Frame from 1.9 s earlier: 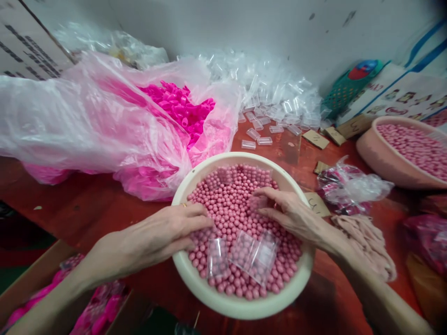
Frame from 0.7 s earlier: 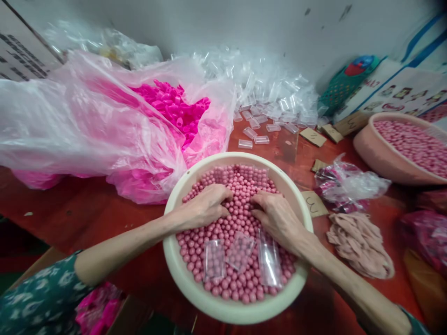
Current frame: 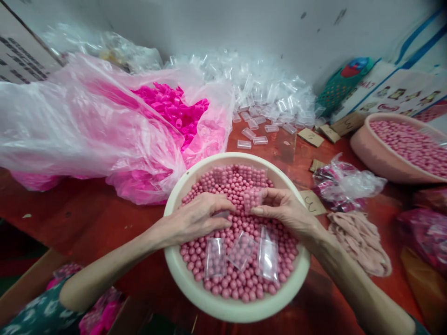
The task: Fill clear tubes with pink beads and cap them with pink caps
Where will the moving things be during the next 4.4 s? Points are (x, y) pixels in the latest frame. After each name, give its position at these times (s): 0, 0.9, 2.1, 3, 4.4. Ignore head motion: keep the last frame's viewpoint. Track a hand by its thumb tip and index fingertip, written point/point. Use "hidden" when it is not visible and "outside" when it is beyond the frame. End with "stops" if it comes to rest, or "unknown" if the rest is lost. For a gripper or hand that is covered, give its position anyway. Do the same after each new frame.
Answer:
clear plastic tube: (223, 216) hidden (226, 210) (220, 209) (191, 212)
clear plastic tube: (253, 200) (259, 209) (245, 207) (241, 197) (196, 186)
left hand: (228, 221)/(238, 214) (237, 211)/(236, 216) (244, 218)/(248, 216) (237, 208)/(245, 199) (202, 209)/(201, 212)
right hand: (253, 210)/(255, 206) (264, 213)/(265, 218) (245, 214)/(234, 202) (246, 206)/(239, 186) (197, 191)/(192, 192)

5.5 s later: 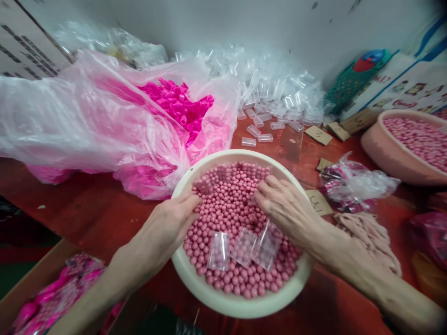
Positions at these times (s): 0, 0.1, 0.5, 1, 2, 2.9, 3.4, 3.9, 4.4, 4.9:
clear plastic tube: hidden hidden (221, 203) (230, 201) (227, 208) (230, 207) (226, 205) (232, 210) (227, 202) (223, 206)
left hand: (202, 212)/(208, 213) (199, 219)/(208, 223) (219, 213)/(228, 198) (229, 215)/(232, 202) (230, 212)/(231, 211) (230, 211)/(236, 210) (231, 212)/(241, 203) (231, 216)/(237, 208) (230, 211)/(233, 200) (229, 214)/(234, 205)
right hand: (261, 202)/(256, 208) (260, 208)/(251, 211) (236, 207)/(237, 217) (234, 209)/(236, 214) (241, 208)/(240, 205) (241, 209)/(239, 204) (235, 207)/(225, 207) (244, 196)/(233, 195) (229, 209)/(225, 202) (229, 213)/(225, 210)

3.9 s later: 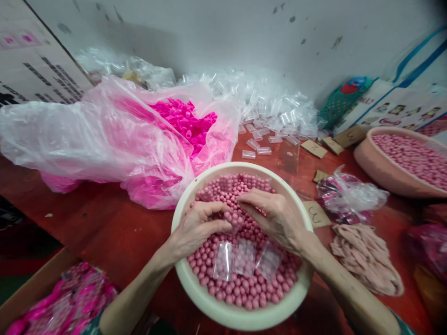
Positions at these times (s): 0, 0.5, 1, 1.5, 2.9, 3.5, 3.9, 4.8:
clear plastic tube: (234, 220) (229, 211) (225, 216) (229, 227) (228, 218) (229, 213) (227, 212) hidden
left hand: (233, 225)/(239, 218) (232, 220)/(235, 210) (231, 224)/(236, 215) (229, 233)/(232, 224) (227, 222)/(229, 208) (227, 221)/(229, 210) (225, 215)/(228, 208) (203, 192)/(209, 188)
right hand: (245, 206)/(236, 205) (231, 218)/(228, 212) (232, 223)/(228, 219) (234, 220)/(228, 224) (243, 204)/(232, 195) (230, 220)/(219, 205) (229, 218)/(225, 207) (228, 197)/(226, 198)

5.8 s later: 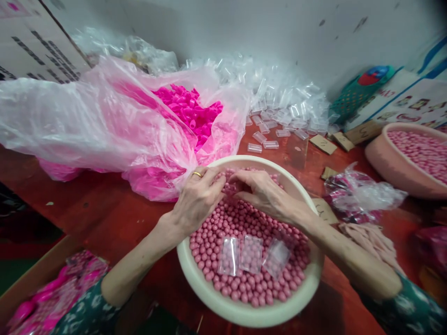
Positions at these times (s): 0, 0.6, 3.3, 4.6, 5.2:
clear plastic tube: (229, 187) (241, 200) hidden hidden hidden
clear plastic tube: (229, 256) (229, 256) (217, 225) hidden (231, 217)
clear plastic tube: (251, 254) (251, 254) hidden hidden (265, 214)
left hand: (225, 189)/(228, 179) (243, 211)/(245, 174) (216, 226)/(221, 226) (227, 221)/(234, 211) (232, 217)/(230, 216)
right hand: (239, 193)/(231, 189) (257, 191)/(245, 190) unknown

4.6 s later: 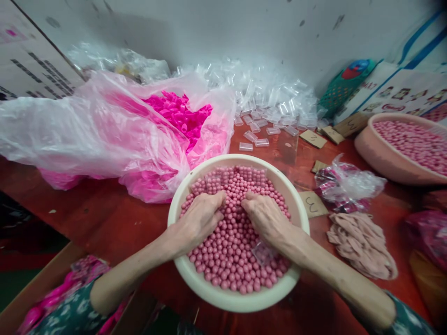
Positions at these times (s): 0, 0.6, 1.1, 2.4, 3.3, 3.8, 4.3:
clear plastic tube: hidden (219, 213) hidden (254, 212) (239, 195) (236, 197) (224, 191)
clear plastic tube: hidden (253, 209) hidden (276, 197) (271, 202) stops
left hand: (217, 217)/(224, 208) (220, 213)/(217, 212) (228, 217)/(235, 221) (252, 219)/(254, 211) (245, 211)/(242, 197) (240, 206)/(238, 187) (234, 199)/(229, 190)
right hand: (257, 214)/(246, 217) (256, 212)/(257, 217) (266, 221)/(251, 216) (277, 204)/(275, 198) (271, 210)/(268, 202) (266, 211)/(263, 206) (268, 211)/(265, 199)

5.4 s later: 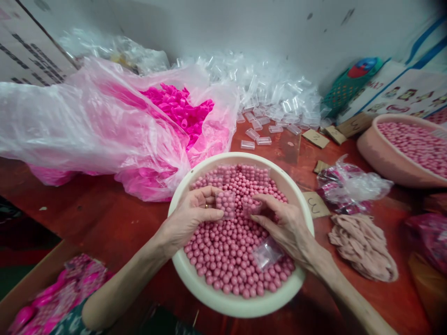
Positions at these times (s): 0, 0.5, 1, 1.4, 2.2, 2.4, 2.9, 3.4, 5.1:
clear plastic tube: (225, 205) (223, 208) (221, 215) (217, 205) (204, 201) (209, 206) (222, 230) (223, 229) hidden
clear plastic tube: (252, 206) (243, 212) (239, 224) (235, 215) (229, 177) hidden hidden hidden hidden
left hand: (227, 215)/(226, 195) (237, 224)/(235, 204) (237, 233)/(239, 216) (234, 221)/(233, 205) (214, 209)/(211, 200) (218, 215)/(217, 206) (225, 245)/(232, 235) (224, 244)/(235, 233) (234, 232)/(235, 226)
right hand: (257, 216)/(251, 199) (243, 224)/(240, 204) (242, 234)/(241, 224) (254, 213)/(252, 198) (235, 183)/(226, 183) (228, 192)/(219, 186) (229, 246)/(227, 229) (232, 242)/(236, 240) (280, 256)/(279, 248)

